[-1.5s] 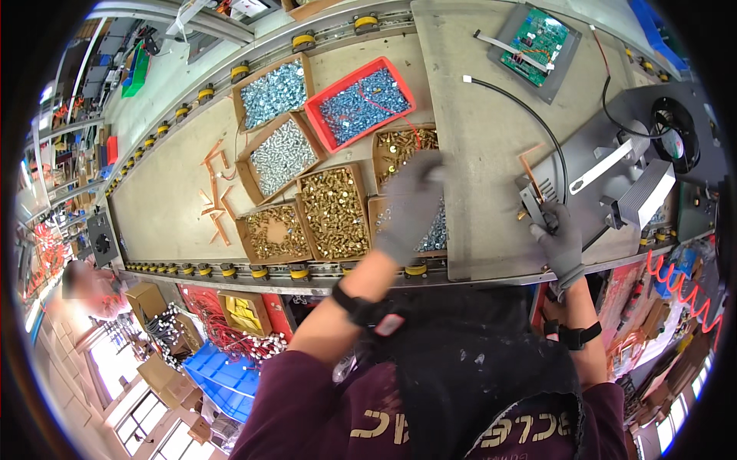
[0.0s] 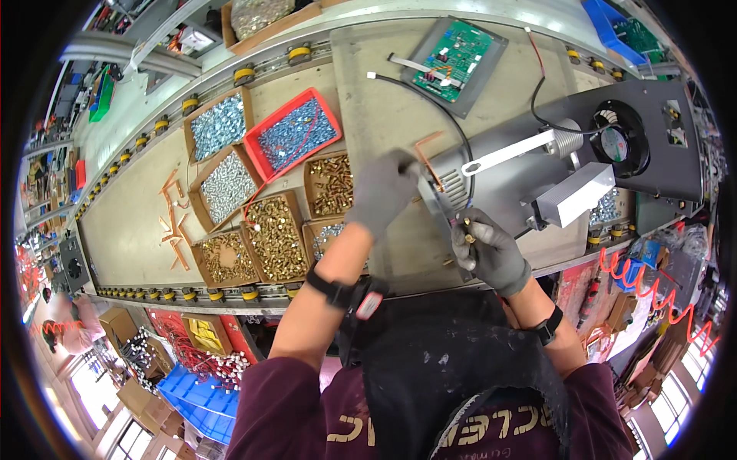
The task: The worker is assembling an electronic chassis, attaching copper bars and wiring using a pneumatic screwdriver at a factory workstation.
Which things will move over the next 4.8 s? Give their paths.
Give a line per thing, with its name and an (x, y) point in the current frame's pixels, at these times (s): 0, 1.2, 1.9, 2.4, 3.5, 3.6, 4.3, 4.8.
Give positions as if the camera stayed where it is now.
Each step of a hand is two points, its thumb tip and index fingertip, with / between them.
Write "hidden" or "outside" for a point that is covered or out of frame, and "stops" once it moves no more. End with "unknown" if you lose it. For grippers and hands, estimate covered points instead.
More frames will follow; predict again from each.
bent copper bar: (423, 155) (464, 214) (464, 208) (466, 208) (455, 205) stops
brass bolt: hidden hidden (498, 210) (483, 203) (473, 200) (475, 200) (467, 204) (465, 204)
left hand: (416, 166)/(408, 162) (447, 220)/(449, 202) (449, 216)/(449, 197) (451, 217)/(450, 201) (448, 211)/(449, 195) (446, 211)/(448, 196) (437, 210)/(436, 200) (449, 213)/(448, 197)
right hand: (479, 225)/(460, 221) (484, 218)/(489, 206) (502, 209)/(496, 196) (497, 207)/(498, 200) (481, 211)/(484, 201) (481, 212)/(484, 201) (451, 200)/(447, 189) (473, 210)/(479, 200)

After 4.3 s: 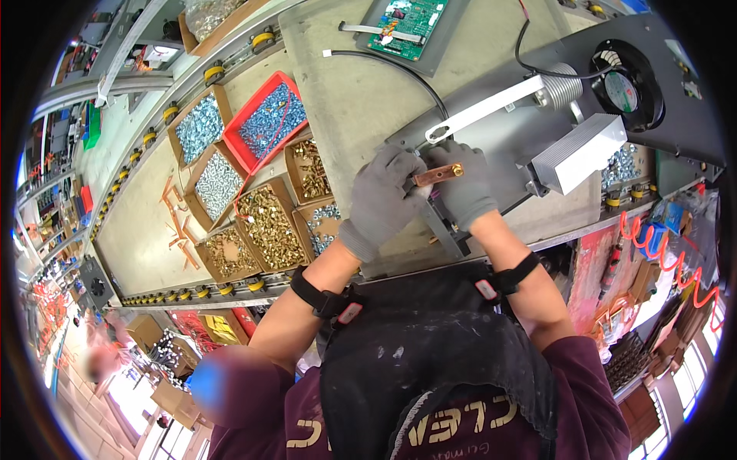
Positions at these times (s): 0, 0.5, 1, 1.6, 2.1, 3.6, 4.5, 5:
bent copper bar: (436, 175) (436, 176) (434, 178) (426, 134) (410, 137) (421, 144) stops
brass bolt: (457, 170) (451, 171) (448, 173) (434, 131) hidden (441, 131) stops
brass bolt: hidden (439, 175) (435, 178) hidden hidden (425, 143) stops
red pneumatic screwdriver: (610, 269) (610, 269) (610, 269) (610, 269) (610, 269) (610, 269) (662, 269) (615, 264)
left hand: (421, 181)/(417, 170) (435, 183)/(431, 165) (431, 183)/(426, 167) (412, 132)/(405, 146) (409, 136)/(394, 147) (331, 131)/(326, 127) (315, 234)/(313, 222) (307, 244)/(313, 231)
right hand: (442, 167)/(437, 155) (459, 177)/(464, 166) (471, 186)/(470, 162) (454, 106)/(447, 127) (424, 121)/(431, 128) (580, 246)/(574, 235) (664, 264)/(656, 249) (684, 204)/(644, 111)

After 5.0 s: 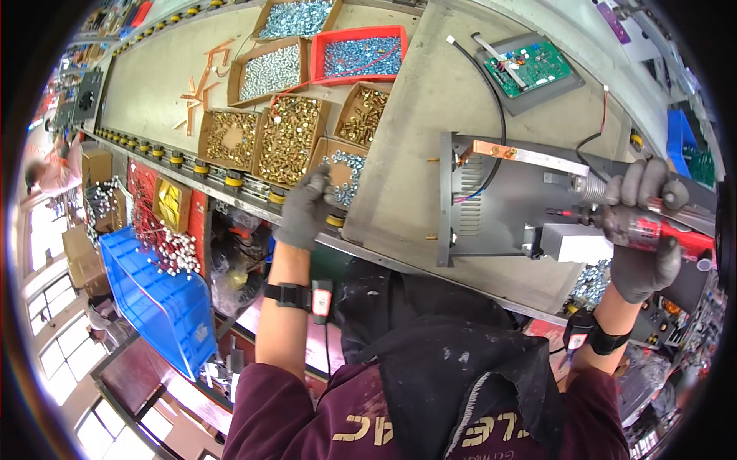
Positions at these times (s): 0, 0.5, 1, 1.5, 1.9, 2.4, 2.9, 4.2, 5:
red pneumatic screwdriver: (651, 231) (649, 245) (607, 162) (599, 163) (596, 172) (587, 158) (581, 163) (569, 182) (564, 187)
left hand: (318, 173)/(329, 167) (271, 152)/(278, 154) (468, 190)/(474, 190) (501, 155)/(508, 156) (489, 160)/(503, 157) (494, 163)/(508, 156) (495, 169)/(509, 159) (490, 167)/(498, 166) (487, 167)/(497, 167)
right hand: (673, 260)/(666, 196) (654, 265)/(650, 215) (585, 155)/(581, 110) (569, 158)/(569, 114) (568, 172)/(566, 128) (545, 142)/(548, 127) (539, 154)/(544, 131) (533, 172)/(540, 123) (526, 176)/(537, 128)

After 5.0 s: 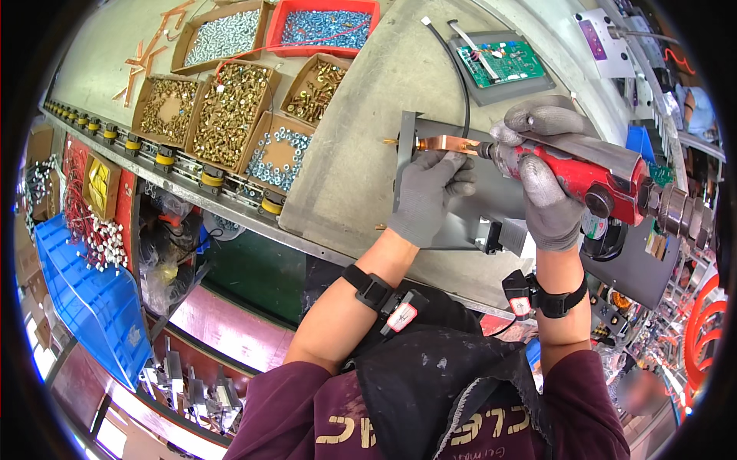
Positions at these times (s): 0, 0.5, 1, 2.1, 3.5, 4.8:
dark grey metal chassis with fan and heat sink: (515, 202) (515, 202) (515, 202) (515, 202) (508, 203) (507, 178)
bent copper bar: (454, 144) (454, 144) (454, 144) (454, 144) (419, 132) (375, 109)
brass bolt: hidden hidden hidden hidden (439, 136) (402, 104)
brass bolt: hidden hidden hidden hidden (417, 131) (379, 113)
red pneumatic screwdriver: (582, 176) (580, 176) (579, 167) (572, 160) (478, 353) hidden
left hand: (453, 154)/(463, 155) (454, 164)/(462, 155) (448, 167)/(461, 148) (451, 166)/(463, 146) (401, 166)/(384, 132) (370, 126)/(350, 71)
right hand: (523, 162)/(535, 114) (513, 159)/(530, 110) (509, 149)/(524, 109) (499, 134)/(512, 112) (472, 356)/(489, 356) (677, 116)/(665, 108)

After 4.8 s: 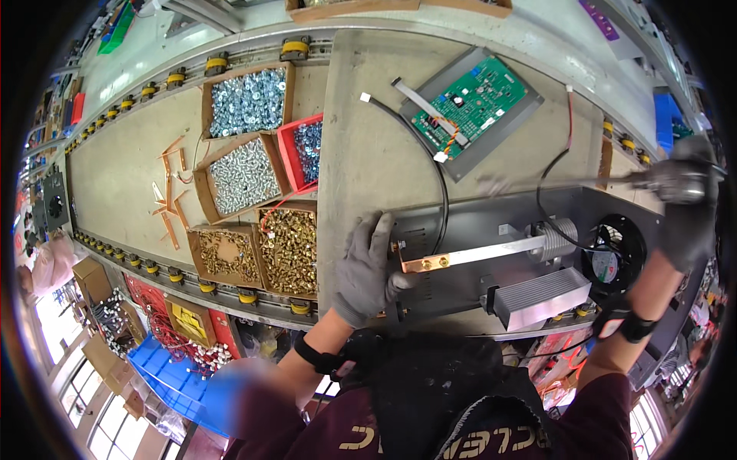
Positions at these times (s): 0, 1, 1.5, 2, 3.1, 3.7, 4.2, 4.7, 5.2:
dark grey metal chassis with fan and heat sink: (541, 262) (514, 243) (536, 271) (548, 271) (576, 310) (592, 314) (598, 315) (549, 304) (514, 321)
bent copper bar: (423, 264) (430, 261) (444, 236) (448, 234) (469, 273) (657, 203) (672, 245) (641, 192) hidden
brass bolt: (443, 262) (450, 259) (465, 233) (463, 234) hidden hidden hidden hidden hidden
brass bolt: (426, 264) (435, 262) (450, 234) (451, 234) hidden hidden hidden hidden hidden
silver pneumatic driver with long socket shaft: (668, 181) (545, 195) (555, 182) hidden hidden hidden hidden hidden hidden
left hand: (422, 276)/(386, 217) (420, 261)/(401, 232) (450, 238)/(424, 212) (437, 240)/(434, 220) (398, 274)/(376, 228) (599, 145)/(613, 130) (507, 363)/(550, 332) (471, 378)/(491, 366) (387, 409)/(370, 398)
right hand: (705, 172)/(693, 152) (555, 167)/(549, 170) (566, 159)/(562, 164) unknown

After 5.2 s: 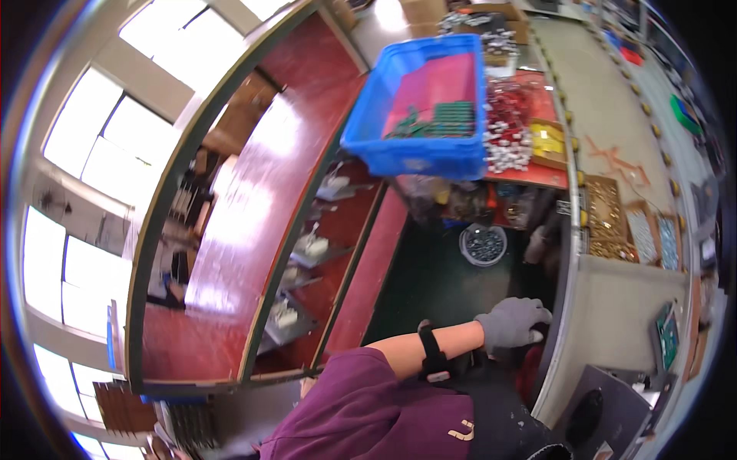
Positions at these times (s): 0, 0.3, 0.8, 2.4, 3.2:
red shelf cart with green frame: (248, 207) (248, 207) (248, 207) (217, 297) (175, 282)
left hand: (537, 338)/(547, 319) (367, 273)/(360, 273) (322, 323)/(331, 327) (238, 375)/(239, 395) (209, 379)/(199, 386)
right hand: (615, 380)/(612, 368) (536, 364)/(536, 358) (507, 379)/(509, 376) (333, 151)/(340, 159) (289, 200)/(305, 203)

